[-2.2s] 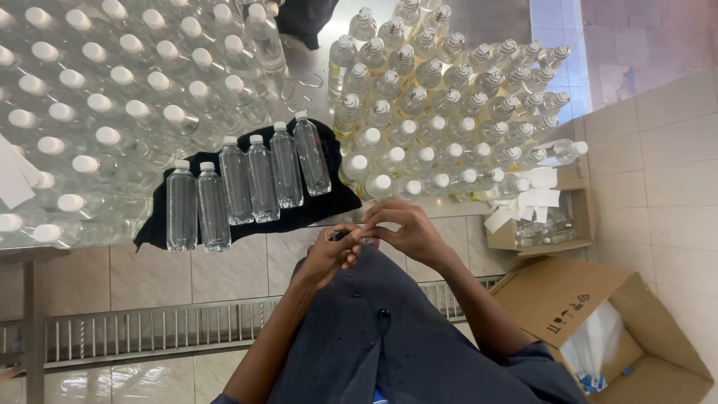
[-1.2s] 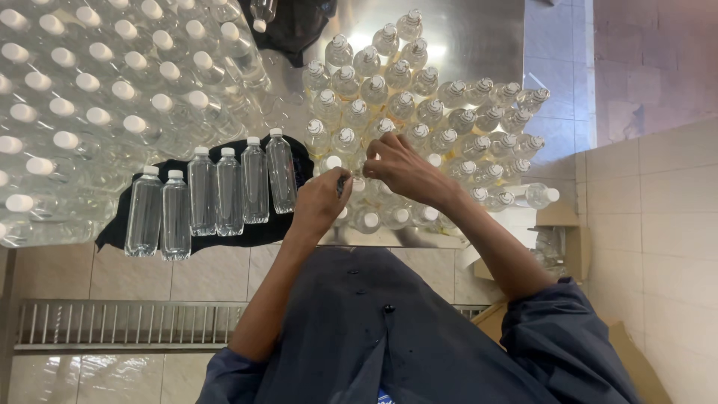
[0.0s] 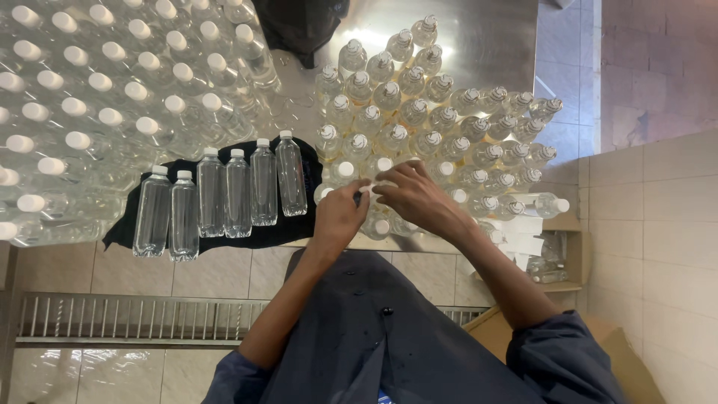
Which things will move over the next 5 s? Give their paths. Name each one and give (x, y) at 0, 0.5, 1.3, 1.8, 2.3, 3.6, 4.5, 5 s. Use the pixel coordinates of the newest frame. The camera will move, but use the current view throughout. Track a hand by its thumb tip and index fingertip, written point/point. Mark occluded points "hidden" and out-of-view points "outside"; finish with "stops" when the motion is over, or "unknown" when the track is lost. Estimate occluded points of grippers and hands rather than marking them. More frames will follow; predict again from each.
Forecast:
dark bundle of plastic cap seals: (358, 196) (360, 193) (318, 206) (347, 209) hidden (327, 231) (308, 266) (312, 261)
clear plastic cap seal: (369, 187) (371, 187) (355, 194) (359, 198) (368, 184) hidden hidden hidden
left hand: (367, 192)/(369, 182) (370, 187)/(370, 185) (335, 197)/(338, 193) (361, 203)/(357, 195) (365, 186)/(361, 190) (321, 198)/(359, 213) (331, 261)/(331, 270) (336, 262)/(336, 261)
right hand: (376, 200)/(378, 197) (376, 197)/(377, 199) (369, 201)/(361, 192) (365, 204)/(360, 191) (365, 205)/(364, 189) (330, 230)/(334, 219) (327, 263)/(324, 263) (346, 250)/(341, 245)

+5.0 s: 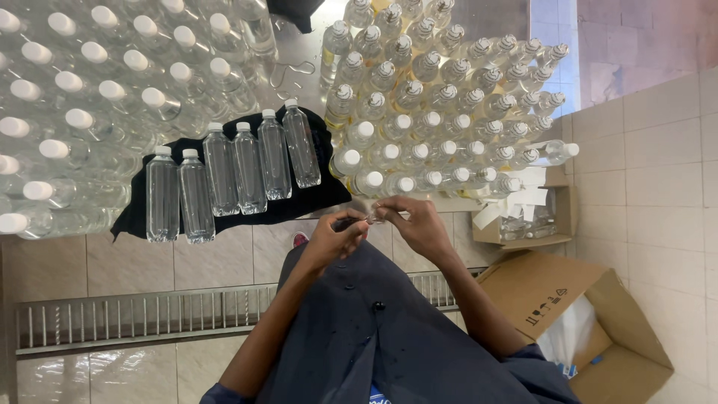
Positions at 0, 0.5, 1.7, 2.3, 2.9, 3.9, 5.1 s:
dark bundle of plastic cap seals: (344, 224) (353, 219) (348, 187) (343, 189) (356, 187) (358, 190) (337, 227)
clear plastic cap seal: (372, 219) (378, 215) (372, 175) (368, 175) (373, 177) (373, 181) hidden
left hand: (370, 222)/(366, 222) (380, 218)/(380, 219) (362, 174)/(368, 168) (361, 174)/(365, 168) (372, 175)/(373, 170) (373, 179)/(369, 173) (323, 194)/(355, 184)
right hand: (379, 209)/(374, 205) (376, 217)/(379, 214) (381, 179)/(384, 173) (375, 188)/(378, 181) (383, 181)/(379, 180) (376, 188)/(375, 177) (332, 218)/(335, 214)

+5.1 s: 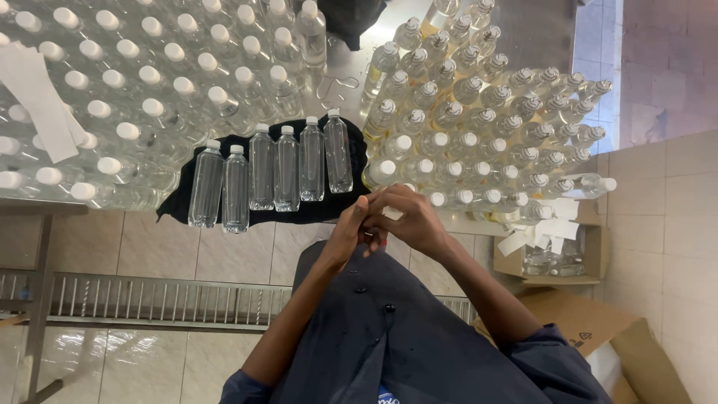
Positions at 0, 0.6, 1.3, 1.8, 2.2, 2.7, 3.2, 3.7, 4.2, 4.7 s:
dark bundle of plastic cap seals: (368, 229) (336, 240) (340, 228) (362, 210) (360, 190) (361, 165) (356, 178) (369, 173) (366, 192) (363, 210)
clear plastic cap seal: hidden (348, 227) (363, 218) (385, 201) (392, 184) (388, 154) (384, 161) stops
left hand: (360, 195)/(389, 191) (340, 212)/(361, 219) (363, 222)/(363, 230) (380, 202)/(383, 212) (388, 189)/(385, 190) (381, 152)/(384, 153) (375, 165)/(381, 160) (385, 158)/(390, 150) (368, 159)/(377, 152) (353, 180)/(387, 195)
right hand: (365, 219)/(369, 215) (355, 225)/(356, 219) (367, 218)/(365, 210) (385, 207)/(386, 203) (400, 195)/(401, 191) (395, 160)/(397, 158) (390, 175)/(395, 172) (392, 168)/(394, 165) (390, 174)/(389, 167) (366, 198)/(364, 191)

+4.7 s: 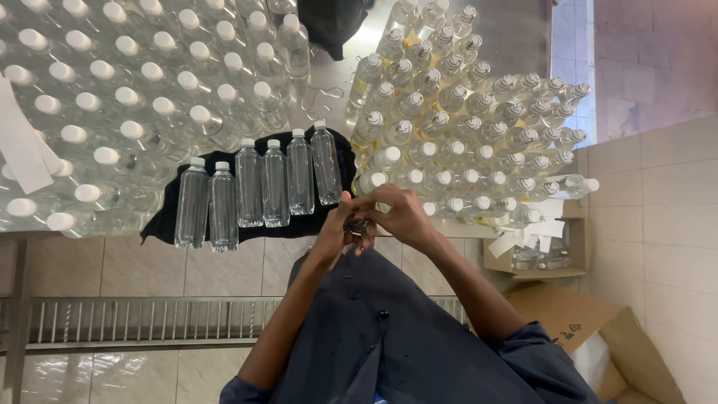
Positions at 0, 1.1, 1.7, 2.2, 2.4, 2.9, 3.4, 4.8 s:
dark bundle of plastic cap seals: (356, 226) (366, 183) (370, 146) (371, 152) (376, 153) (384, 156) (377, 156) (312, 208)
clear plastic cap seal: hidden (399, 177) (397, 138) (392, 141) (395, 145) (400, 148) (394, 150) hidden
left hand: (345, 196)/(379, 208) (391, 175)/(393, 182) (390, 140)/(389, 139) (392, 144)/(394, 136) (395, 146)/(395, 142) (395, 146)/(401, 144) (392, 146)/(394, 147) (306, 180)/(337, 193)
right hand: (359, 214)/(356, 208) (404, 178)/(409, 173) (405, 146)/(409, 140) (395, 159)/(398, 154) (399, 163)/(401, 151) (400, 155)/(401, 151) (399, 160)/(399, 155) (314, 192)/(312, 191)

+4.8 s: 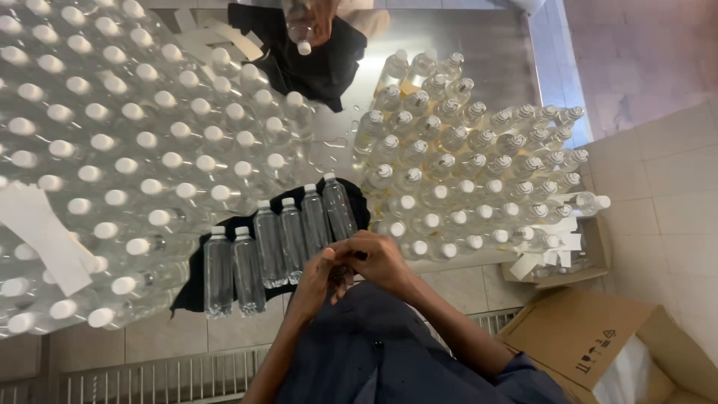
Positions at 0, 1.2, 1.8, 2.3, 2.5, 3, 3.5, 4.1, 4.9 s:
dark bundle of plastic cap seals: (338, 270) (391, 152) (426, 52) (411, 43) (409, 48) hidden hidden (416, 88) (373, 149)
clear plastic cap seal: hidden (420, 150) (453, 57) (429, 45) (425, 51) (428, 52) (433, 50) hidden hidden
left hand: (329, 246)/(358, 250) (418, 149)/(419, 155) (450, 56)/(444, 57) (421, 46)/(422, 46) (415, 52)/(416, 51) (426, 50)/(419, 58) (432, 46)/(426, 57) (418, 38)/(434, 69) (397, 144)/(399, 154)
right hand: (338, 254)/(336, 254) (425, 149)/(427, 147) (461, 63)/(459, 61) (436, 41)/(436, 41) (435, 54)/(434, 51) (435, 54)/(434, 52) (439, 60)/(433, 53) (416, 82)/(422, 70) (399, 137)/(400, 127)

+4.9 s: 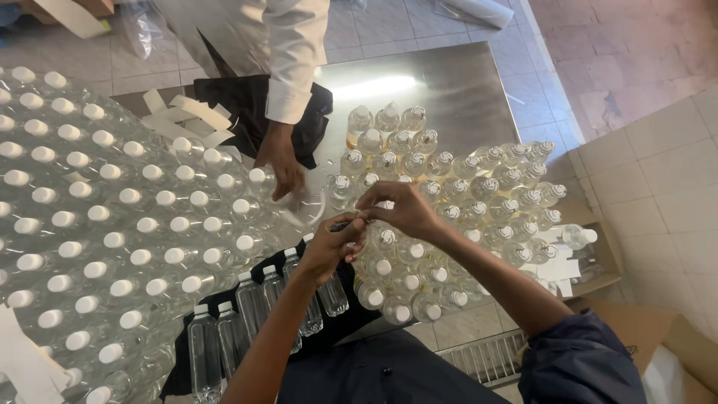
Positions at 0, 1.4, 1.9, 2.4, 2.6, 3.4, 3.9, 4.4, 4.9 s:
dark bundle of plastic cap seals: (340, 227) (360, 193) (353, 132) (348, 132) (348, 135) (361, 133) (348, 143) (335, 213) (338, 219)
clear plastic cap seal: (362, 215) (385, 187) (372, 127) (367, 130) (370, 132) (374, 134) hidden hidden hidden
left hand: (362, 220)/(367, 226) (383, 187)/(385, 191) (366, 126)/(366, 126) (360, 130)/(361, 129) (364, 135)/(364, 130) (374, 127)/(374, 127) (347, 106)/(364, 125) (322, 178)/(361, 193) (340, 193)/(355, 201)
right hand: (361, 216)/(361, 207) (389, 186)/(390, 190) (375, 124)/(376, 122) (371, 130)/(372, 129) (373, 133)/(374, 132) (386, 146)/(376, 142) (374, 146)/(371, 135) (344, 204)/(344, 199) (358, 206)/(353, 195)

